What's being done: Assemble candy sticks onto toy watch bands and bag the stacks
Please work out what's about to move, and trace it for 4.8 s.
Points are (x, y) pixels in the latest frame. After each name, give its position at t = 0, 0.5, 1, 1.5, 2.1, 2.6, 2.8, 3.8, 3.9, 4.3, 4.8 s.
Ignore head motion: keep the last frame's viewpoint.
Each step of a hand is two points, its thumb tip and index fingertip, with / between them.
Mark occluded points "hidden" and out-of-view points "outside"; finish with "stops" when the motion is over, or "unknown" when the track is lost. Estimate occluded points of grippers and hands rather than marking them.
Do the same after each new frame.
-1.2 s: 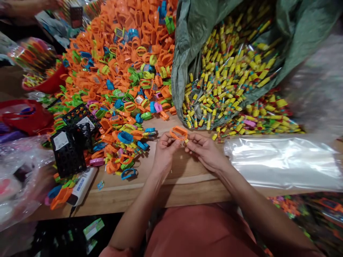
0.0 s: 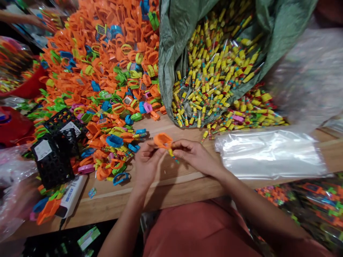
orange toy watch band: (155, 115) (155, 115) (153, 121) (160, 123) (171, 131) (149, 138) (132, 138) (146, 152) stops
yellow-capped candy stick: hidden hidden (186, 138) (179, 138) (177, 138) (163, 150) (144, 146) (159, 148) stops
blue toy watch band: (142, 108) (142, 108) (142, 108) (142, 108) (142, 108) (142, 108) (142, 108) (142, 117) (144, 119) (142, 125) (143, 135)
left hand: (163, 147)/(158, 144) (143, 119)/(148, 114) (147, 124)/(155, 119) (158, 127)/(158, 128) (172, 139)/(176, 136) (150, 143)/(155, 142) (125, 127)/(126, 123) (145, 119)/(143, 115) (146, 122)/(145, 117) (142, 126)/(139, 117) (145, 134)/(142, 138)
right hand: (174, 150)/(172, 148) (198, 138)/(199, 142) (187, 140)/(180, 137) (177, 140)/(173, 138) (177, 141)/(173, 138) (177, 136)/(173, 134) (194, 86)/(194, 79) (196, 107)/(196, 99) (195, 111)/(196, 102) (196, 125)/(189, 122) (187, 148)/(177, 149)

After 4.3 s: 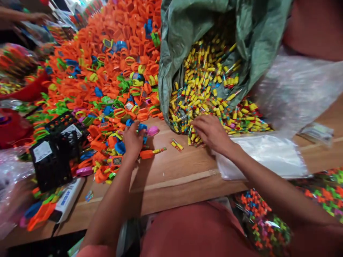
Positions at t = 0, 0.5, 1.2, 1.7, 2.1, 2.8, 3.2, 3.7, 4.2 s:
blue toy watch band: (142, 128) (143, 138) (165, 145) (166, 155) (164, 151) (163, 146) (163, 149) (132, 151) hidden
yellow-capped candy stick: hidden hidden (175, 144) (172, 154) (173, 145) (172, 152) (172, 156) (148, 157) hidden
left hand: (143, 130)/(140, 122) (147, 137)/(143, 140) (167, 147)/(164, 147) (169, 153)/(167, 157) (166, 148)/(165, 154) (165, 154)/(172, 151) (163, 159)/(173, 157) (137, 159)/(142, 158) (153, 132)/(154, 132)
right hand: (192, 129)/(186, 126) (184, 151)/(175, 152) (172, 152)/(169, 138) (168, 161)/(160, 149) (173, 152)/(166, 139) (172, 154)/(165, 151) (173, 157)/(166, 157) (165, 157)/(161, 155) (185, 146)/(182, 143)

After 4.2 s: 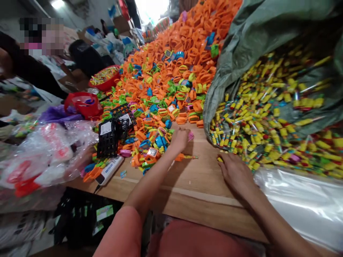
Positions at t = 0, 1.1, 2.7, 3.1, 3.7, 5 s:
pink toy watch band: (191, 136) (204, 144) hidden hidden hidden (152, 143)
yellow-capped candy stick: (220, 159) (211, 153) hidden hidden hidden hidden
yellow-capped candy stick: hidden hidden hidden hidden (225, 150) (209, 165)
left hand: (188, 137)/(190, 136) (197, 151)/(206, 153) (193, 92)/(187, 91) unknown
right hand: (221, 161)/(217, 156) (212, 156)/(204, 149) unknown

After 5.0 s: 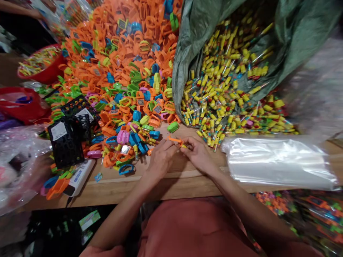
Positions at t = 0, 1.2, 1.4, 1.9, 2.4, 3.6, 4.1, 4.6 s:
green toy watch band: (173, 127) (168, 135) (172, 133) (175, 132) (178, 134) (118, 146) hidden hidden
orange toy watch band: hidden hidden (165, 127) (165, 127) (165, 127) (165, 127) (170, 130) (175, 133)
left hand: (170, 149)/(181, 146) (167, 137)/(171, 133) (170, 136)/(172, 133) (175, 139)/(182, 138) (175, 142)/(183, 141) (153, 140)/(154, 133) (170, 135)/(172, 135) (175, 142)/(183, 139)
right hand: (179, 149)/(178, 146) (185, 138)/(181, 135) (181, 138)/(179, 137) (181, 142)/(178, 137) (181, 144)/(182, 140) (204, 145)/(196, 146) (188, 144)/(186, 142) (183, 143)/(179, 139)

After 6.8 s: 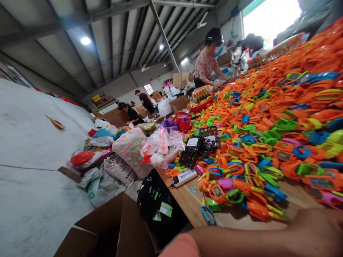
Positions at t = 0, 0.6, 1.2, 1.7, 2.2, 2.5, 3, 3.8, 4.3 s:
orange toy watch band: hidden hidden outside outside (296, 211) hidden hidden hidden hidden
yellow-capped candy stick: hidden hidden outside outside (290, 237) hidden hidden hidden hidden
orange toy watch band: hidden hidden outside outside outside outside outside outside (340, 228)

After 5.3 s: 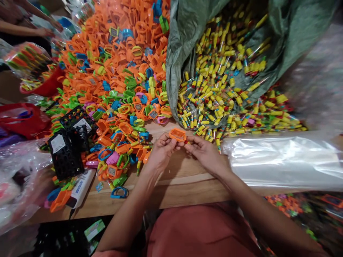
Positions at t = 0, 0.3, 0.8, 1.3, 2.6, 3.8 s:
orange toy watch band: (178, 136) (178, 137) (183, 143) (125, 129) hidden hidden
yellow-capped candy stick: (186, 142) (188, 144) (191, 150) hidden hidden hidden
orange toy watch band: hidden hidden hidden hidden (170, 123) (180, 142)
yellow-capped candy stick: hidden hidden hidden hidden (195, 148) (188, 149)
left hand: (180, 140)/(176, 139) (182, 142)/(177, 141) (185, 147)/(182, 147) (125, 126)/(121, 123) (170, 123)/(169, 125) (184, 148)/(180, 147)
right hand: (184, 145)/(182, 141) (187, 147)/(184, 141) (183, 152)/(183, 147) (211, 155)/(209, 155) (195, 150)/(190, 147) (181, 153)/(182, 148)

